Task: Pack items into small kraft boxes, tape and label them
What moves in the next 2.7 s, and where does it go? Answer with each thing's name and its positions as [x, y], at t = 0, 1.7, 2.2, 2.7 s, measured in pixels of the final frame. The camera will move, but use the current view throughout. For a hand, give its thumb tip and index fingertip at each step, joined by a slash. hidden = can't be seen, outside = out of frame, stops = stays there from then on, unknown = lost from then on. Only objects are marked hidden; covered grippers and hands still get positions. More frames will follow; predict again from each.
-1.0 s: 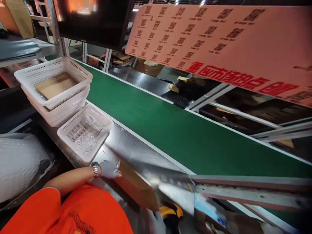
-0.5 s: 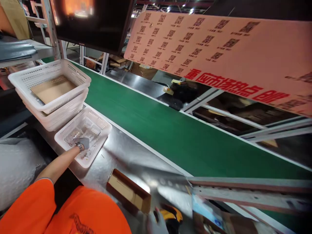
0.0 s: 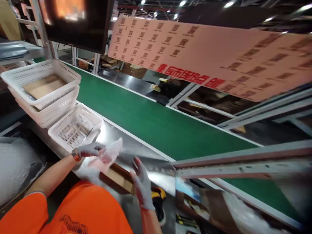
bubble wrap pouch: [108, 155] [129, 177] [134, 175] [139, 173]
thin clear plastic packet: [89, 135] [89, 135] [103, 136] [114, 137]
right hand: [131, 169]/[134, 159] [136, 180]/[135, 181] unknown

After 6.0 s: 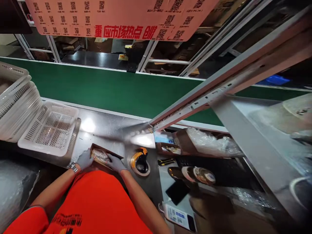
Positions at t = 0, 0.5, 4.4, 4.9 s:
yellow and black tape dispenser: [140, 162] [140, 162] [114, 162] [139, 189]
left hand: [93, 157]/[91, 149] [99, 159]/[95, 153] [97, 147]/[93, 151] [98, 145]/[94, 149]
right hand: [105, 162]/[103, 156] [107, 158]/[104, 157] [106, 168]/[107, 158] [132, 196]/[131, 183]

